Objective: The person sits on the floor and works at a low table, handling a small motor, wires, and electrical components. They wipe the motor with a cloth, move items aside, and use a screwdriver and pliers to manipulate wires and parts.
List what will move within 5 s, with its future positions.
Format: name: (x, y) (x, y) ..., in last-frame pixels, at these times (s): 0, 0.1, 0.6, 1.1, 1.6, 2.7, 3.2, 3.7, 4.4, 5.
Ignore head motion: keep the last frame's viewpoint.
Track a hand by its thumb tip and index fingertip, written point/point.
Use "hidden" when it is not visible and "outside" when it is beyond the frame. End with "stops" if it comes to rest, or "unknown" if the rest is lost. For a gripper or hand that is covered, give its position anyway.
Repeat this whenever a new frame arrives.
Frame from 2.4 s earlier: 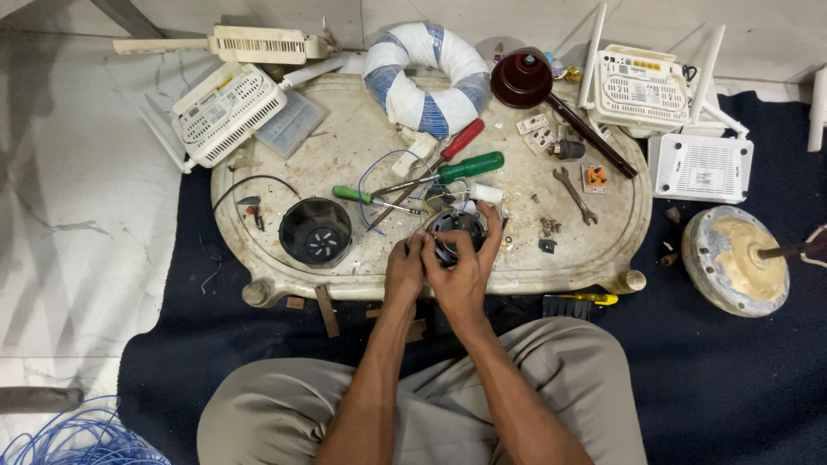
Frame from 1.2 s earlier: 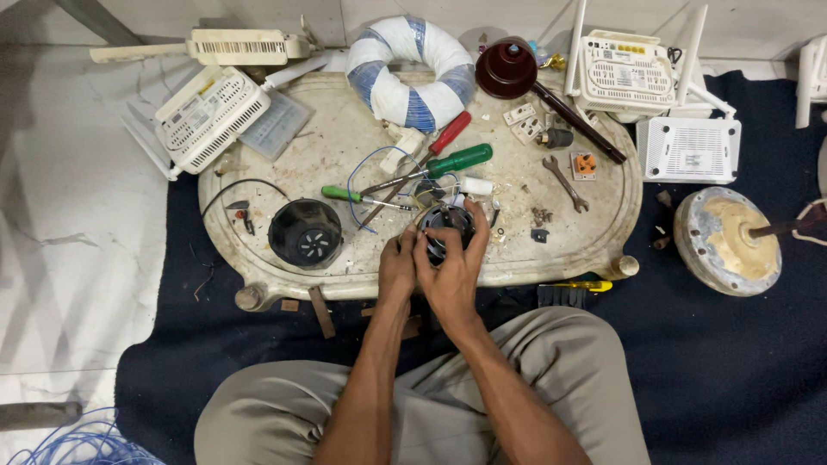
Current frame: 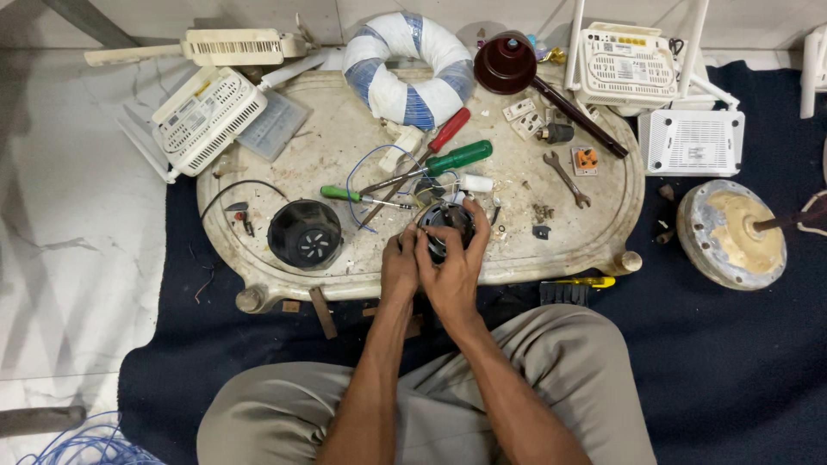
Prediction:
right hand: (421, 236)/(433, 228) (421, 232)/(435, 228) (422, 239)/(432, 226) (423, 234)/(436, 230) (422, 236)/(431, 228) (419, 238)/(433, 228) (420, 237)/(433, 229) (421, 237)/(430, 226) (416, 240)/(435, 218) (420, 250)/(466, 205)

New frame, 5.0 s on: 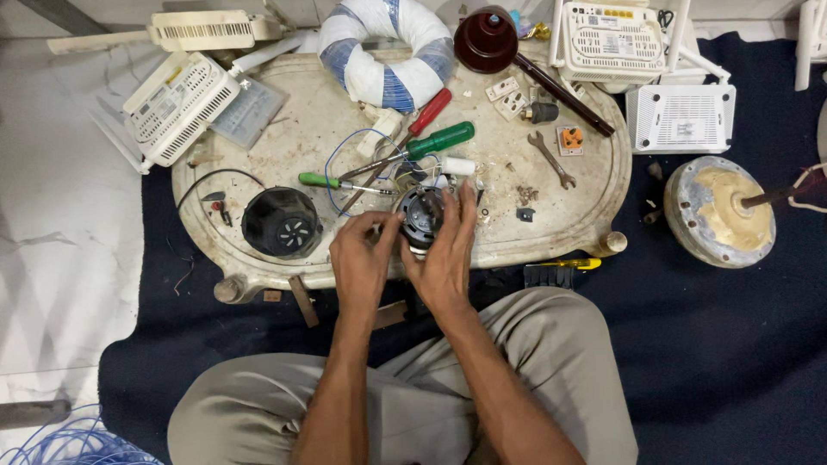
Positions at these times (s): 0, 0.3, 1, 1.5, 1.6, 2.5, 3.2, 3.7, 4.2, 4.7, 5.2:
left hand: (398, 218)/(389, 218) (406, 220)/(397, 215) (399, 218)/(387, 226) (404, 223)/(395, 220) (403, 224)/(394, 223) (401, 223)/(388, 219) (396, 228)/(382, 222) (401, 227)/(392, 209) (408, 220)/(399, 213) (408, 235)/(404, 214) (396, 230)/(391, 209)
right hand: (403, 239)/(448, 191) (404, 234)/(446, 191) (408, 226)/(440, 188) (404, 225)/(442, 188) (406, 227)/(442, 186) (402, 227)/(432, 189) (405, 241)/(422, 194) (467, 231)/(456, 196) (456, 242)/(452, 207) (462, 238)/(460, 199) (461, 208)/(459, 204)

